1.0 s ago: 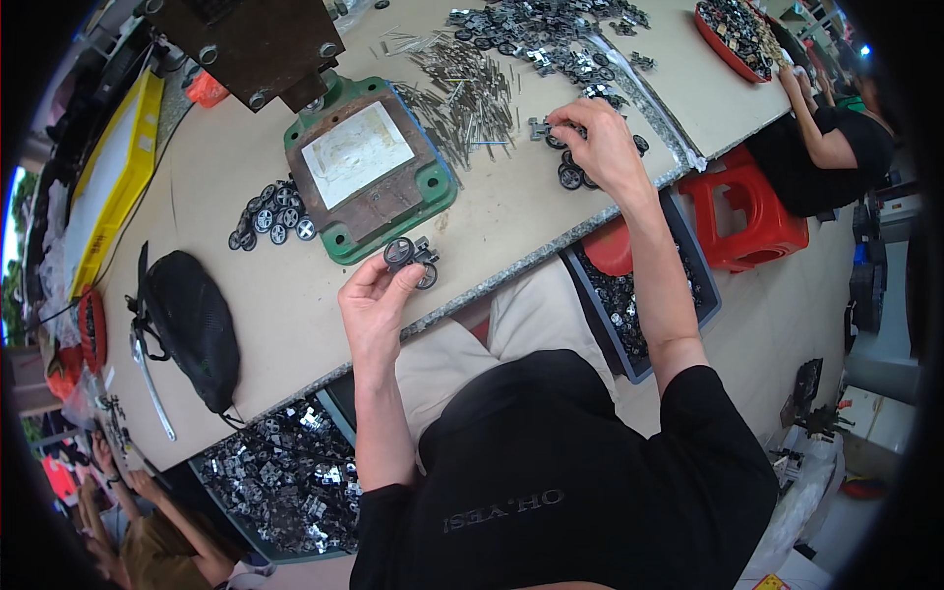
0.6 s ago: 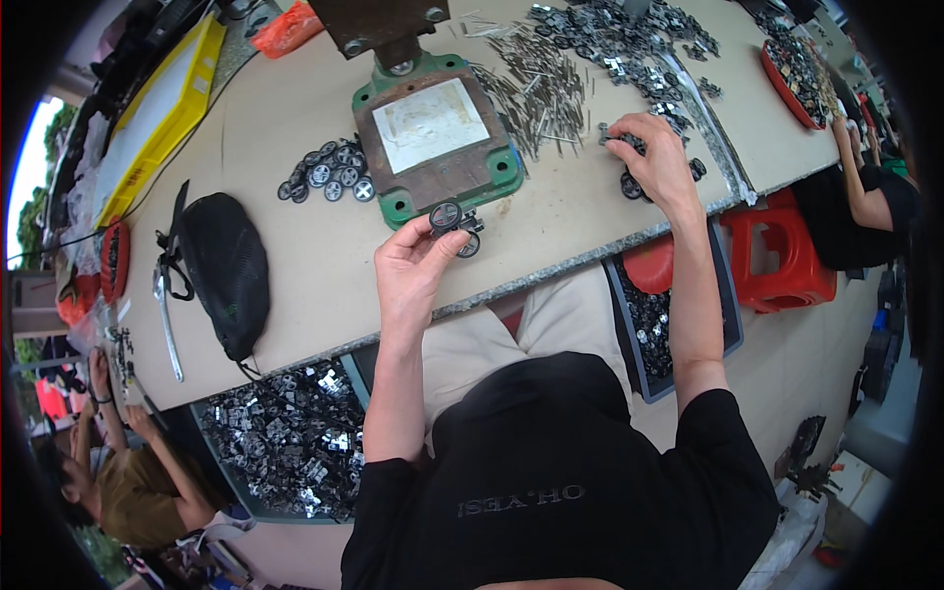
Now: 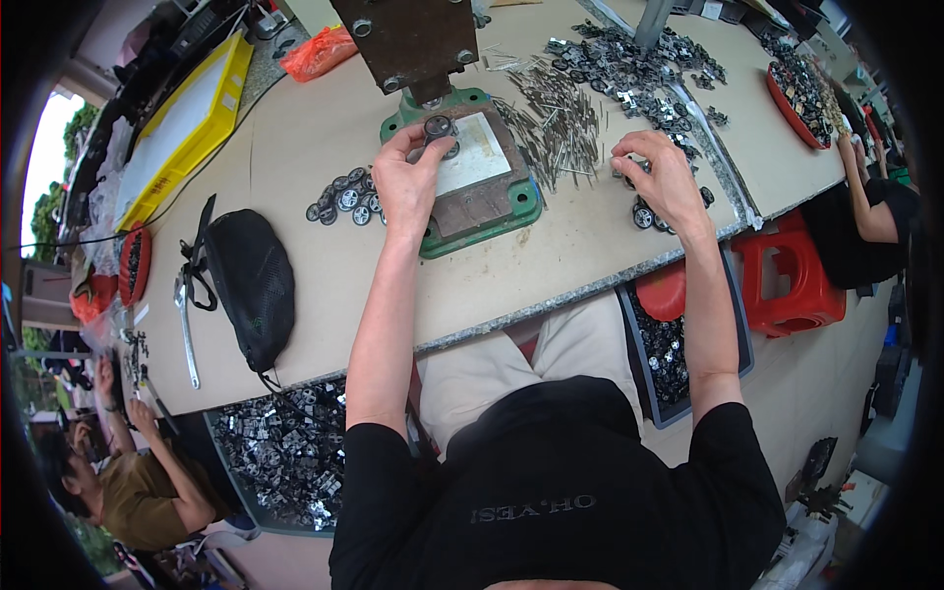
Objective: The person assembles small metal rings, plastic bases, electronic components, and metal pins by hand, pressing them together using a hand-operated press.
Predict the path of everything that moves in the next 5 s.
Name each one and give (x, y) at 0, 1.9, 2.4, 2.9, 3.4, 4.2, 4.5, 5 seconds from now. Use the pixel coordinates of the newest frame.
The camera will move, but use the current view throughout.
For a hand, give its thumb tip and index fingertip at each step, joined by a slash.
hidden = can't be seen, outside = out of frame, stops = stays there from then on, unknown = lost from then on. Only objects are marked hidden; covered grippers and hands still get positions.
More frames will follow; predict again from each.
two-wheeled gearbox assembly: (440, 137) (267, 362) hidden hidden hidden hidden hidden hidden
black wheel with silver hub: (361, 215) (361, 215) (361, 215) (396, 248) (469, 268) (497, 269) stops
thin metal axle pin: hidden hidden hidden hidden hidden (539, 212) (516, 255) (507, 275)
left hand: (445, 140)/(434, 130) (275, 370)/(256, 351) (348, 234)/(334, 223) (383, 245)/(386, 233) (460, 271)/(464, 247) (490, 272)/(496, 245) (497, 275)/(504, 250) (500, 277)/(505, 251)
right hand: (620, 160)/(622, 153) outside (595, 195)/(590, 185) (635, 177)/(638, 164) (618, 170)/(618, 158) (550, 219)/(545, 210) (527, 250)/(520, 246) (521, 269)/(519, 260)

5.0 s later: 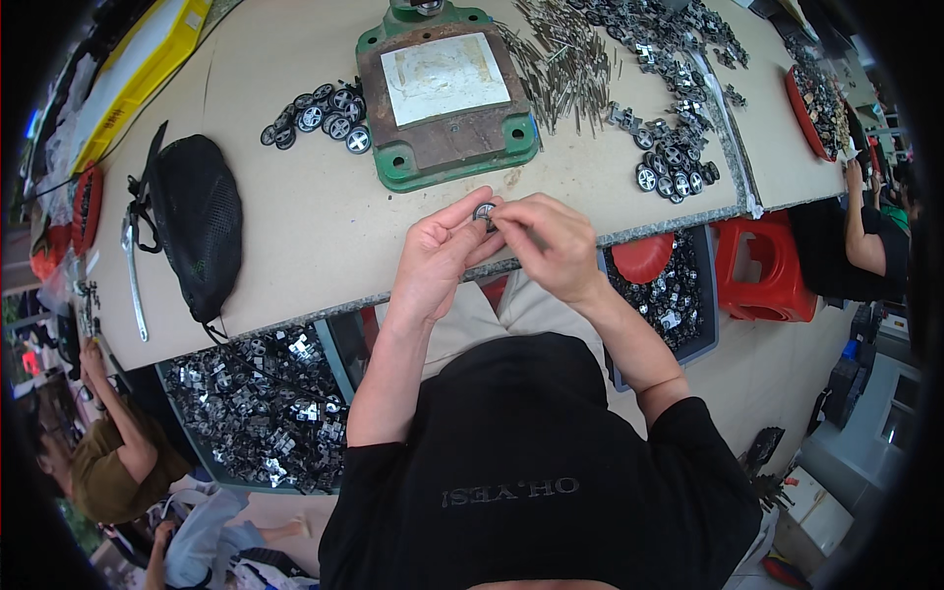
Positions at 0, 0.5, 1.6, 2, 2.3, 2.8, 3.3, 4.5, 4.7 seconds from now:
thin metal axle pin: (488, 220) (495, 217) (508, 215) (513, 214) stops
small grey gearbox: (619, 115) hidden (571, 179) (580, 179) (555, 191) (543, 197) (555, 191) stops
right hand: (507, 215)/(505, 205) (599, 144)/(602, 112) (579, 191)/(570, 172) (572, 198)/(572, 167) (559, 207)/(563, 164) (542, 215)/(549, 174) (552, 207)/(564, 161) stops

